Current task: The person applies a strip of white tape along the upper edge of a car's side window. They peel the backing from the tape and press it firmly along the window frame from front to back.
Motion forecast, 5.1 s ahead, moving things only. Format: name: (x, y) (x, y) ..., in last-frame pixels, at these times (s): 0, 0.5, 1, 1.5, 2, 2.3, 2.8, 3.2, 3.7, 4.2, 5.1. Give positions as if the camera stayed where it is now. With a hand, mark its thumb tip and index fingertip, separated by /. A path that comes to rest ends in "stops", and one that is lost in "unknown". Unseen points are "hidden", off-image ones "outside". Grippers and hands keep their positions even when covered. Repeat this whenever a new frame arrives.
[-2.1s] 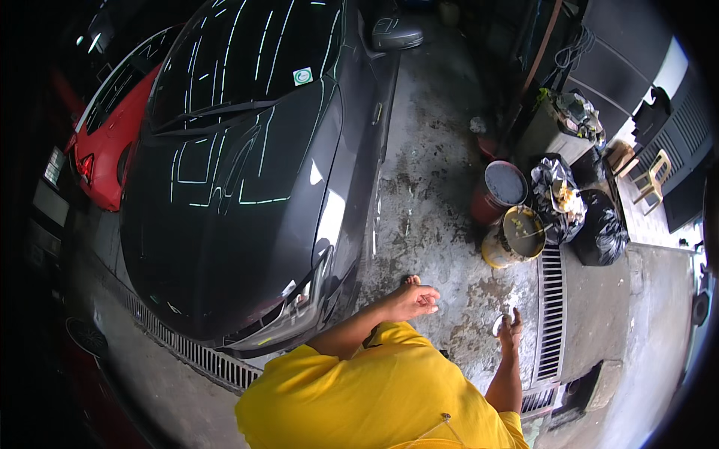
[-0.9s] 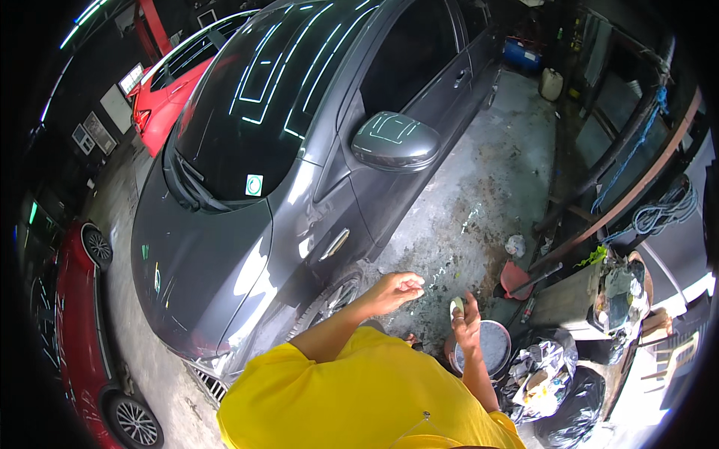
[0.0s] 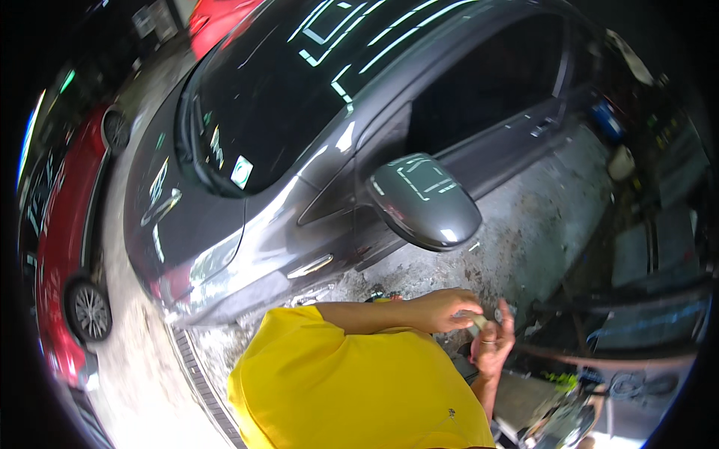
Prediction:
roll of white masking tape: (480, 324) (526, 207) (500, 174) (522, 188) (518, 195) (523, 194) (519, 213) (517, 237) (517, 240) (511, 226) (513, 228)
left hand: (469, 329)/(481, 312) (482, 246)/(487, 225) (462, 201)/(456, 178) (496, 187)/(500, 173) (496, 195)/(496, 191) (497, 194)/(499, 190) (507, 200)/(505, 191) (522, 222)/(523, 206) (515, 232)/(517, 205) (478, 213)/(477, 198) (504, 223)/(504, 218)
right hand: (488, 324)/(502, 303) (535, 231)/(556, 191) (511, 193)/(513, 147) (528, 212)/(531, 176) (516, 222)/(523, 187) (522, 217)/(528, 184) (521, 228)/(519, 197) (514, 222)/(500, 215) (511, 228)/(505, 229) (513, 224)/(510, 223) (513, 229)/(506, 219)

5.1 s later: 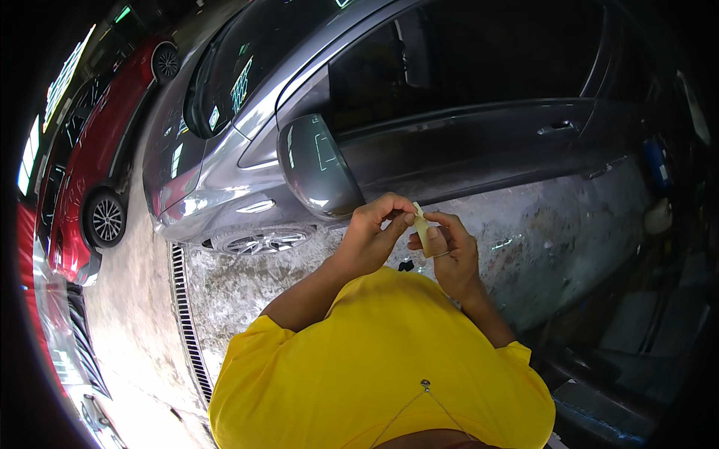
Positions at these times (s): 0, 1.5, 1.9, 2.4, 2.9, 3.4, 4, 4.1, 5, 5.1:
roll of white masking tape: (424, 230) (421, 240) (409, 221) (401, 195) (309, 31) (306, 75) (305, 74) (304, 75) (313, 79) (313, 79)
left hand: (411, 219)/(412, 214) (421, 232)/(424, 225) (411, 214)/(409, 206) (320, 159)/(322, 157) (187, 159)/(189, 158) (256, 169)/(260, 169) (250, 162)/(257, 163) stops
right hand: (425, 231)/(423, 216) (431, 230)/(439, 232) (433, 221)/(446, 204) (402, 212)/(390, 172) (314, 40)/(281, 31) (318, 86)/(300, 89) (315, 85)/(301, 86) stops

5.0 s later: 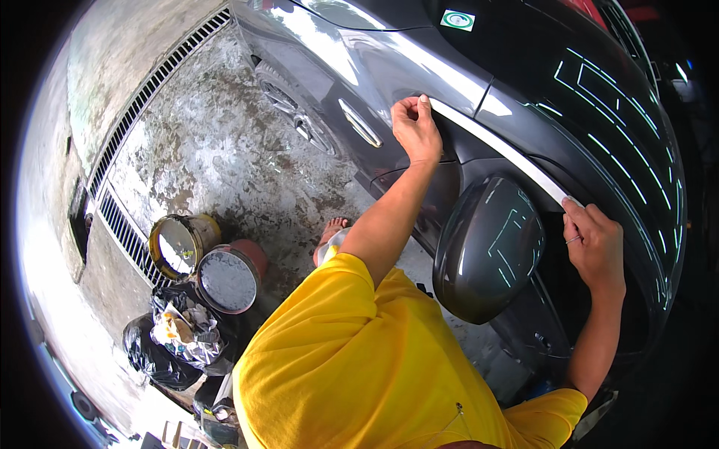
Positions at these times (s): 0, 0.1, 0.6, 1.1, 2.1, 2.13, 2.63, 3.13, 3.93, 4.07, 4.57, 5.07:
roll of white masking tape: (576, 210) (577, 209) (577, 209) (574, 212) (573, 213) (573, 213) (571, 214) (569, 225) (565, 236) (556, 240) (558, 243) (566, 229)
left hand: (422, 94)/(418, 104) (418, 94)/(414, 107) (423, 117)/(424, 105) (425, 128)/(431, 101) (422, 129)/(433, 103) (422, 129)/(433, 103) (429, 133)/(443, 106) (440, 141)/(454, 112) (427, 135)/(433, 103) (427, 134)/(436, 102) stops
right hand: (568, 217)/(566, 200) (569, 215)/(567, 198) (571, 213)/(569, 195) (568, 215)/(567, 196) (567, 215)/(566, 196) (567, 215)/(565, 196) (564, 216)/(564, 198) (559, 231)/(559, 212) (558, 238)/(557, 217) (556, 239)/(556, 217) (547, 247)/(550, 223) (558, 229)/(558, 209)

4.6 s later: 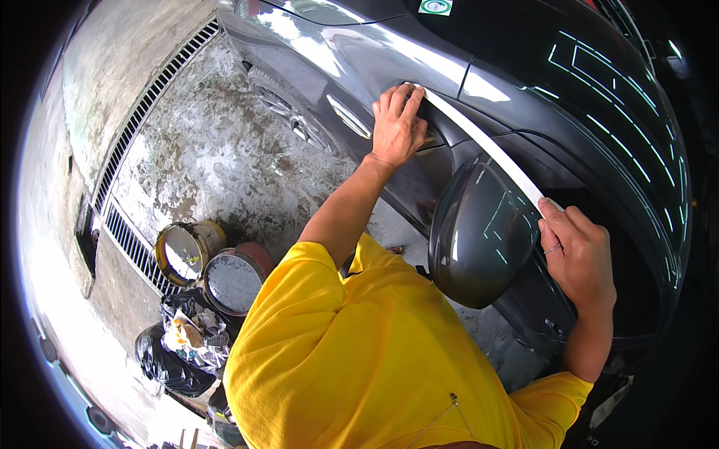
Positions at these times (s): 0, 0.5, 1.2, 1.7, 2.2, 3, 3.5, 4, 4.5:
roll of white masking tape: (555, 219) (564, 205) (574, 201) (579, 207) (574, 191) (568, 184) stops
left hand: (417, 122)/(423, 89) (419, 122)/(425, 89) (427, 132)/(441, 95) (426, 135)/(440, 95) (428, 136)/(441, 95) (438, 139)/(471, 112) (444, 141)/(485, 123) (448, 141)/(490, 124) (459, 143)/(503, 131)
right hand: (544, 224)/(544, 199) (556, 206)/(553, 185) (554, 210)/(552, 180) (552, 226)/(548, 188) (561, 203)/(558, 173) (557, 194)/(558, 169) (553, 197)/(554, 172) (555, 196)/(555, 171) (557, 191)/(555, 168)

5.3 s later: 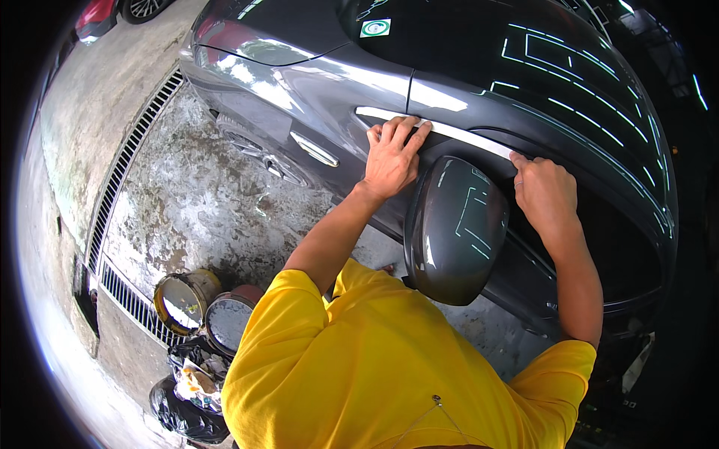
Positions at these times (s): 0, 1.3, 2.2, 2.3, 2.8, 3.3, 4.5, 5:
roll of white masking tape: (529, 166) (593, 211) (584, 201) (584, 199) (582, 198) stops
left hand: (407, 156)/(429, 124) (430, 154)/(447, 132) (446, 158)/(457, 139) (454, 160)/(458, 141) (474, 170)/(471, 143) (489, 179)/(493, 149) (494, 181)/(499, 148) (507, 200)/(520, 161)
right hand: (524, 177)/(517, 156) (580, 224)/(574, 208) (584, 209)/(575, 187) (585, 205)/(575, 186) (584, 203)/(574, 185) (579, 205)/(572, 186) stops

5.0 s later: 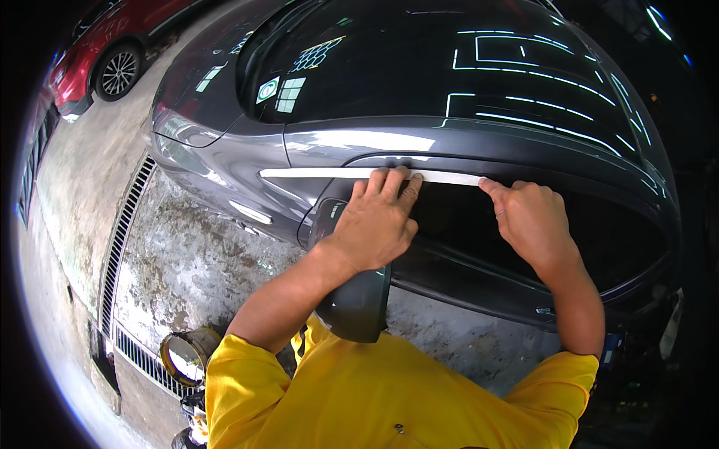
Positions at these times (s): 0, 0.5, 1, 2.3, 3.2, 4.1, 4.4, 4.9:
roll of white masking tape: (500, 192) (493, 193) (499, 188) (573, 216) (567, 202) (576, 208) (575, 221) (575, 213)
left hand: (406, 221)/(413, 175) (442, 243)/(430, 185) (447, 213)/(418, 167) (439, 216)/(423, 166) (440, 210)/(426, 163) stops
right hand: (501, 202)/(487, 182) (497, 203)/(480, 183) (500, 200)/(489, 184) (556, 230)/(548, 211) (554, 209)/(548, 191) (558, 218)/(550, 198) (558, 233)/(547, 214) (557, 222)/(548, 202)

